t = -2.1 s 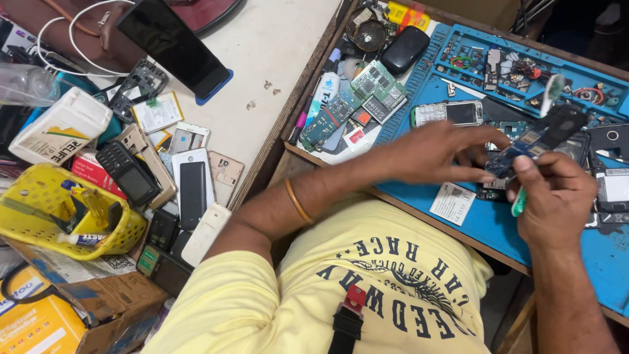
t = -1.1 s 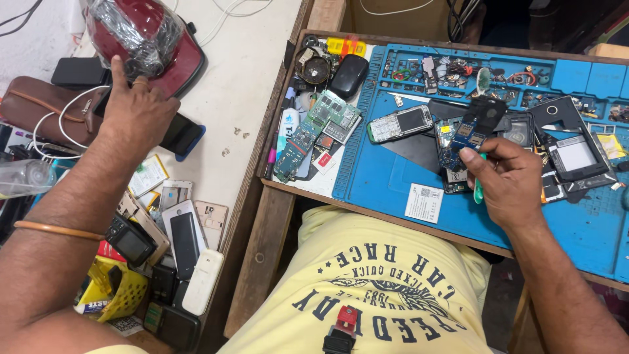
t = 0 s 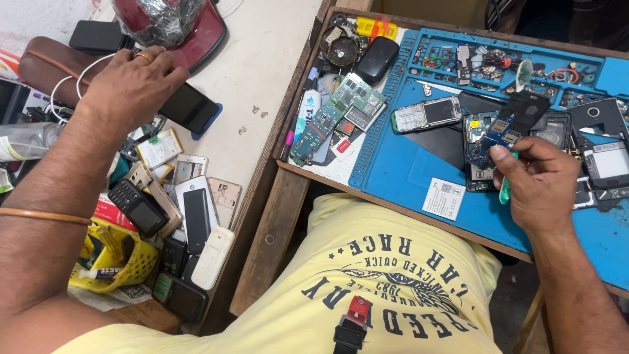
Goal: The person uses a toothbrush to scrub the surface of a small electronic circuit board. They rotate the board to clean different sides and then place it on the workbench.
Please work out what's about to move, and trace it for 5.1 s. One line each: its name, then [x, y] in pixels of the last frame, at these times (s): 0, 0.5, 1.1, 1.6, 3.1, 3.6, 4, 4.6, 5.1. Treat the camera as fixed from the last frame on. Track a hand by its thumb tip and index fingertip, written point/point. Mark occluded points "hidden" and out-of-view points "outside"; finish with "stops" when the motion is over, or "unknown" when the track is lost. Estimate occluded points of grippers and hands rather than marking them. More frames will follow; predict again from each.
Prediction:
small blue and black circuit board: [509, 128] [506, 129] [506, 129] [507, 127] [509, 128] [501, 126] [514, 116] [496, 130] [495, 122]
green and white toothbrush: [514, 136] [511, 136] [509, 136] [511, 135] [512, 135] [498, 139] [518, 119] [510, 136] [518, 131]
left hand: [159, 89]/[179, 70] [159, 86]/[178, 68] [156, 84]/[179, 68] [160, 87]/[184, 74] [212, 112]/[239, 70] outside [508, 201]/[507, 177] [476, 131]/[485, 125] [478, 137]/[486, 105]
right hand: [494, 151]/[499, 161] [492, 151]/[496, 160] [490, 152]/[494, 160] [492, 152]/[494, 159] [493, 153]/[498, 161] [485, 150]/[493, 160] [509, 140]/[503, 151] [501, 147]/[492, 154] [490, 153]/[496, 156]

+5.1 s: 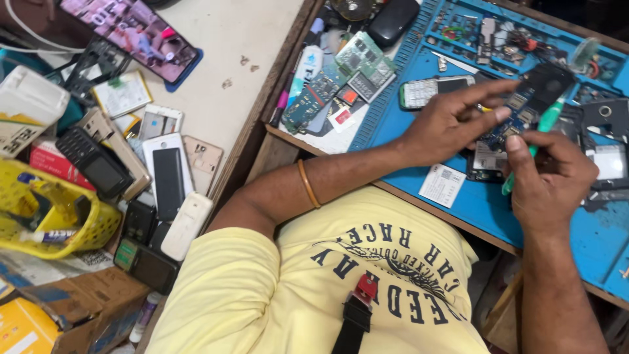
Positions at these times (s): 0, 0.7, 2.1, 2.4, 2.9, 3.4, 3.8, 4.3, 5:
small blue and black circuit board: [524, 106] [510, 93] [515, 87] [512, 92] [522, 95] [517, 103] [523, 113] [517, 108] [514, 104]
green and white toothbrush: [547, 120] [554, 112] [561, 103] [556, 101] [556, 98] [548, 100] [539, 106] [537, 112] [538, 111]
left hand: [502, 121]/[515, 86] [502, 120]/[518, 91] [510, 113]/[523, 87] [509, 112]/[523, 91] [504, 108]/[509, 103] [503, 106]/[508, 97] [507, 114]/[510, 113] [507, 112]/[519, 95] [507, 109]/[495, 114]
right hand: [512, 140]/[514, 144] [486, 151]/[510, 139] [495, 140]/[513, 131] [491, 144]/[511, 130] [504, 136]/[517, 133] [502, 137]/[516, 141] [499, 141]/[510, 145] [508, 138]/[509, 140] [514, 134]/[508, 134]

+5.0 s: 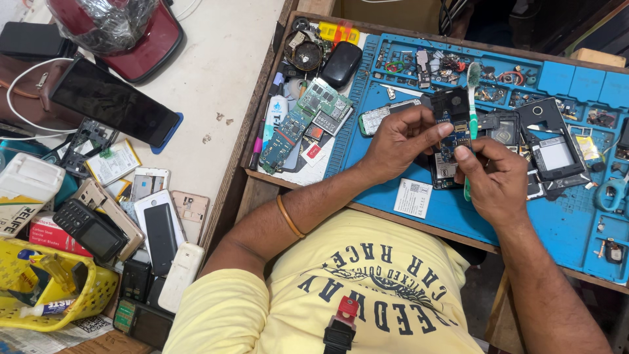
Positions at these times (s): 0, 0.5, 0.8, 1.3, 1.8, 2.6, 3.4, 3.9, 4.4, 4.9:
small blue and black circuit board: [451, 126] [452, 125] [455, 128] [456, 129] [441, 116] [444, 127] [447, 125] [457, 127] [450, 121] [461, 134]
green and white toothbrush: [473, 129] [467, 134] [465, 135] [463, 136] [496, 113] [472, 123] [476, 122] [483, 121] [497, 118] [501, 116]
left hand: [444, 132]/[438, 137] [443, 136]/[437, 139] [445, 140]/[436, 142] [447, 141]/[436, 142] [436, 122]/[424, 130] [440, 125]/[434, 133] [442, 124]/[439, 129] [448, 142]/[446, 128] [442, 129]/[443, 116] [447, 146]/[450, 120]
right hand: [458, 152]/[455, 152] [460, 148]/[453, 160] [461, 149]/[450, 153] [463, 150]/[450, 149] [460, 146]/[468, 145] [447, 161]/[450, 150] [445, 160]/[451, 148] [449, 160]/[457, 150] [457, 153]/[464, 146] [461, 151]/[472, 144]

